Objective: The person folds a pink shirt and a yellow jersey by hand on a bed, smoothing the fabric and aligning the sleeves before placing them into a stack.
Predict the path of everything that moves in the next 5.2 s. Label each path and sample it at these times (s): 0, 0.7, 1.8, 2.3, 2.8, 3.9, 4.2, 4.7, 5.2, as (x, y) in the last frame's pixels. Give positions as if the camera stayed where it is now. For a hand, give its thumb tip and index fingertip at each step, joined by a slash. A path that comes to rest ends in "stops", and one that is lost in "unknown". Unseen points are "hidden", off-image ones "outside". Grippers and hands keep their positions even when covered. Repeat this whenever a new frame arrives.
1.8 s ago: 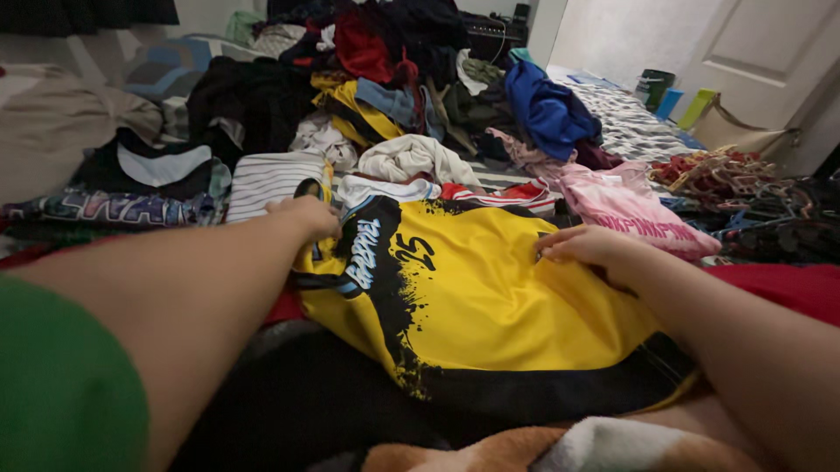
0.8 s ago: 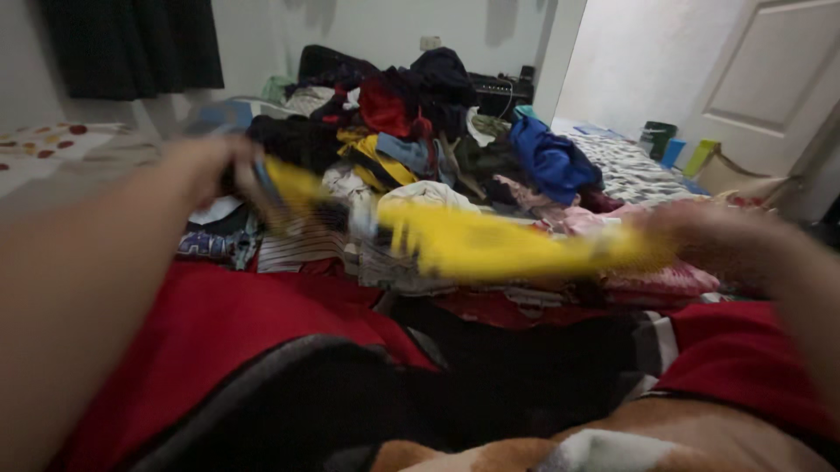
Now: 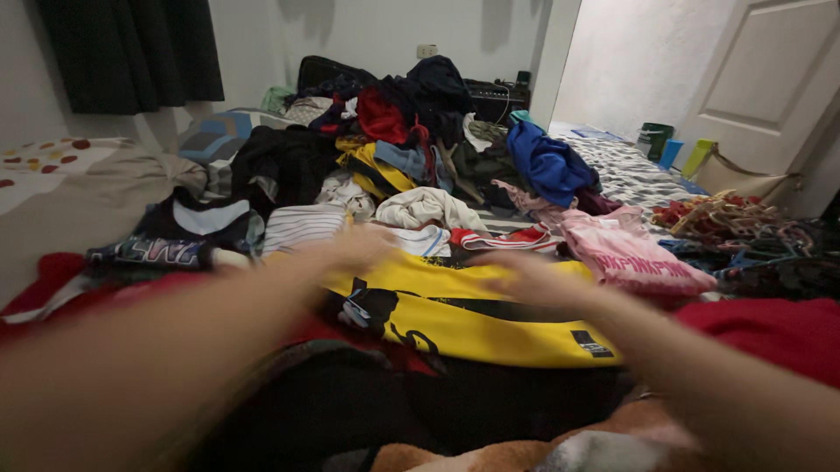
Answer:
yellow and black jersey: (466, 308) (465, 296) (474, 311) (465, 319) (465, 322) (448, 315) (441, 312) (465, 322) (477, 325)
left hand: (404, 268)/(416, 262) (425, 339)/(414, 316) (393, 253)/(395, 244) (355, 300)/(376, 286) (369, 327)/(388, 317) (319, 284)/(310, 281) (273, 275)/(261, 262) (404, 272)/(392, 258) (455, 301)/(443, 282)
right hand: (491, 294)/(483, 274) (465, 329)/(453, 310) (486, 258)/(480, 248) (544, 328)/(517, 310) (552, 339)/(538, 322) (453, 333)/(446, 313) (455, 340)/(439, 308) (500, 312)/(476, 296) (582, 322)/(560, 309)

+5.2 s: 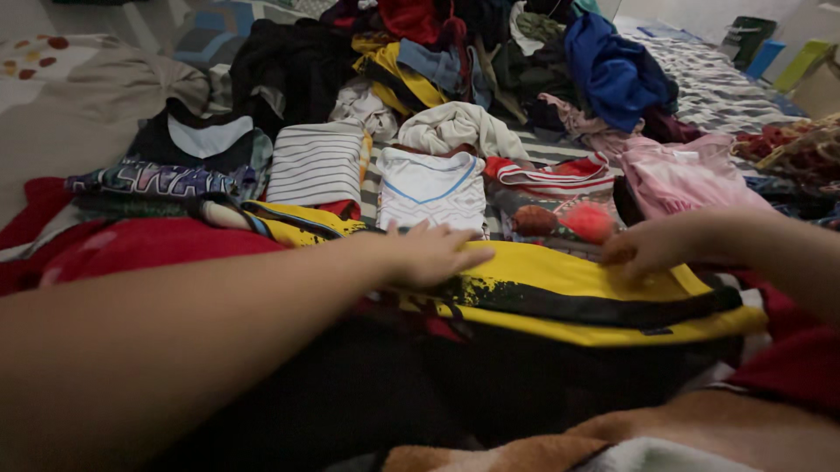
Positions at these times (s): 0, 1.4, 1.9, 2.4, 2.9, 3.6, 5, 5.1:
yellow and black jersey: (505, 282) (515, 182) (480, 172) (453, 176) (460, 184) (461, 167) (437, 133) (448, 103)
left hand: (484, 260)/(470, 233) (532, 216)/(524, 190) (506, 134)/(528, 161) (488, 176)/(488, 159) (478, 184)/(479, 157) (446, 132)/(456, 151) (401, 114)/(404, 138) (385, 85)/(431, 124)
right hand: (629, 284)/(602, 265) (680, 174)/(670, 144) (544, 148)/(530, 117) (518, 182)/(521, 164) (554, 185)/(553, 171) (523, 113)/(520, 113) (455, 114)/(453, 105) (467, 114)/(459, 92)

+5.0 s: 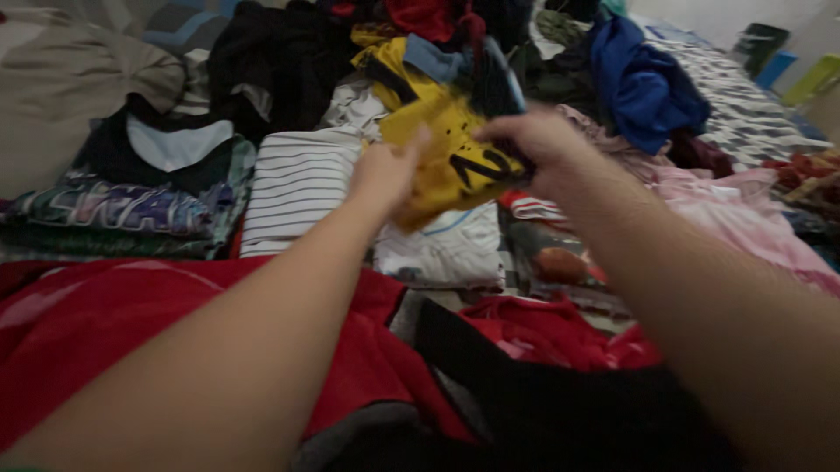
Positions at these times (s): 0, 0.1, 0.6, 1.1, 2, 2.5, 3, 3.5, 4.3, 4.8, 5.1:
yellow and black jersey: (453, 155) (472, 122) (613, 182) (590, 219) (604, 215) (686, 164) (616, 199) (599, 215) (584, 205) (590, 224) (573, 233)
left hand: (409, 130)/(411, 155) (392, 94)/(445, 142) (562, 166)/(586, 172) (535, 200)/(529, 194) (535, 183)/(519, 188) (549, 195)/(538, 183) (557, 185)/(556, 172) (563, 202)/(544, 157) (570, 236)/(532, 207) (593, 201)/(586, 170) (579, 224)/(564, 205)
right hand: (478, 135)/(475, 122) (496, 141)/(486, 111) (661, 186)/(647, 151) (632, 235)/(619, 199) (629, 219)/(637, 189) (711, 150)/(728, 97) (651, 227)/(656, 174) (621, 221)/(621, 185) (564, 213)/(565, 192) (592, 199)/(592, 169) (576, 221)/(582, 195)

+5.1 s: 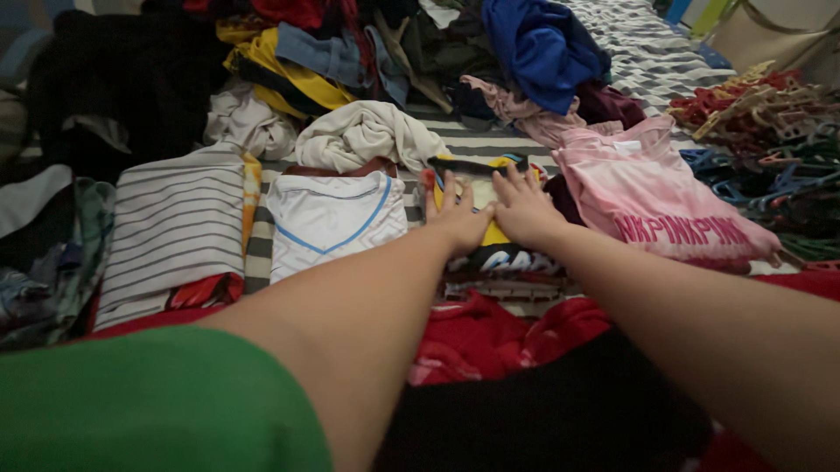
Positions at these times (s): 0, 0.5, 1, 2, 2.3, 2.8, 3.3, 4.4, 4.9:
yellow and black jersey: (492, 220) (495, 207) (518, 219) stops
light pink shorts: (520, 110) (520, 110) (520, 110) (520, 110) (520, 110) (520, 110) (425, 71) hidden hidden
left hand: (496, 209)/(480, 190) (431, 195)/(406, 166) (385, 244)/(355, 213) (386, 249)/(356, 217) (403, 205)/(380, 168) (431, 145)/(413, 159) (383, 81)/(404, 109) (384, 200)/(410, 224) (365, 214)/(380, 198)
right hand: (495, 205)/(497, 175) (494, 200)/(499, 171) (423, 160)/(413, 143) (411, 168)/(411, 163) (435, 134)/(428, 129) (505, 116)/(503, 113) (444, 29)/(438, 30) (535, 311)/(482, 130) outside/(511, 321)

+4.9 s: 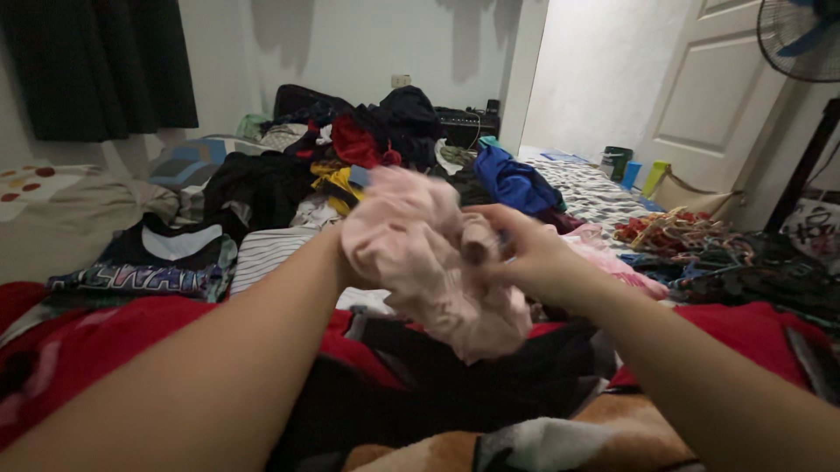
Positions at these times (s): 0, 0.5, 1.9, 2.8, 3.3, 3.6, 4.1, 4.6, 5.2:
light pink shorts: (433, 260) (469, 286) (461, 248) (467, 276) (460, 275) (467, 269) (488, 273) (492, 281) (498, 279)
left hand: (426, 213)/(429, 217) (504, 281)/(506, 269) (467, 130)/(485, 153) (490, 181)/(496, 183) (488, 170)/(499, 181) (512, 184)/(509, 174) (554, 148)/(545, 158) (535, 146)/(532, 154) (523, 144)/(526, 153)
right hand: (484, 269)/(474, 220) (541, 139)/(544, 124) (518, 223)/(509, 204) (495, 187)/(487, 179) (496, 185)/(478, 185) (508, 245)/(507, 246) (510, 268)/(494, 262) (509, 301)/(492, 295) (516, 301)/(495, 288)

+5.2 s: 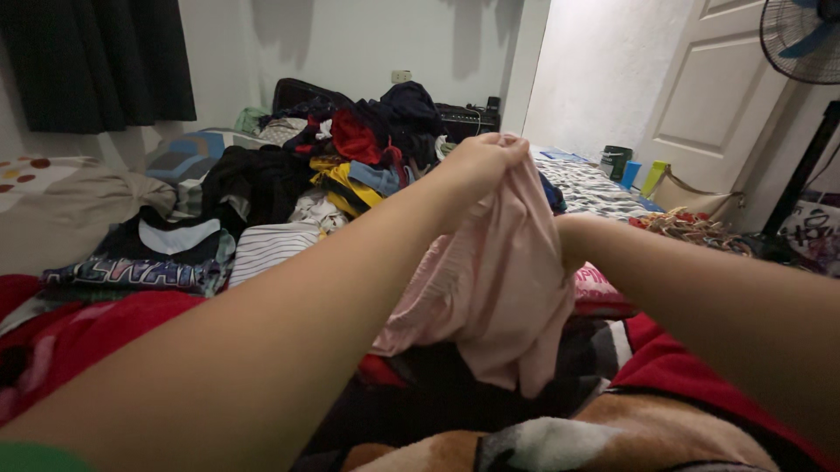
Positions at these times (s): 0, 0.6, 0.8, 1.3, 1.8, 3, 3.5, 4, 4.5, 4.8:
light pink shorts: (496, 275) (484, 277) (487, 283) (479, 217) (468, 230) (471, 121) (483, 338) (475, 306) (459, 297) (460, 255)
left hand: (523, 139)/(526, 149) (507, 132)/(511, 156) (512, 131)/(518, 157) (412, 146)/(392, 124) (392, 133)/(372, 130) (415, 55)/(423, 20) (414, 357)/(421, 342) (428, 292)/(431, 301) (408, 283)/(417, 291) (365, 280)/(387, 292)
right hand: (514, 298)/(492, 285) (517, 177)/(519, 162) (511, 175)/(518, 151) (604, 95)/(608, 82) (600, 109)/(584, 110) (543, 42)/(547, 32) (562, 370)/(533, 349) (509, 282)/(498, 268) (414, 347)/(404, 280) (456, 212)/(458, 218)

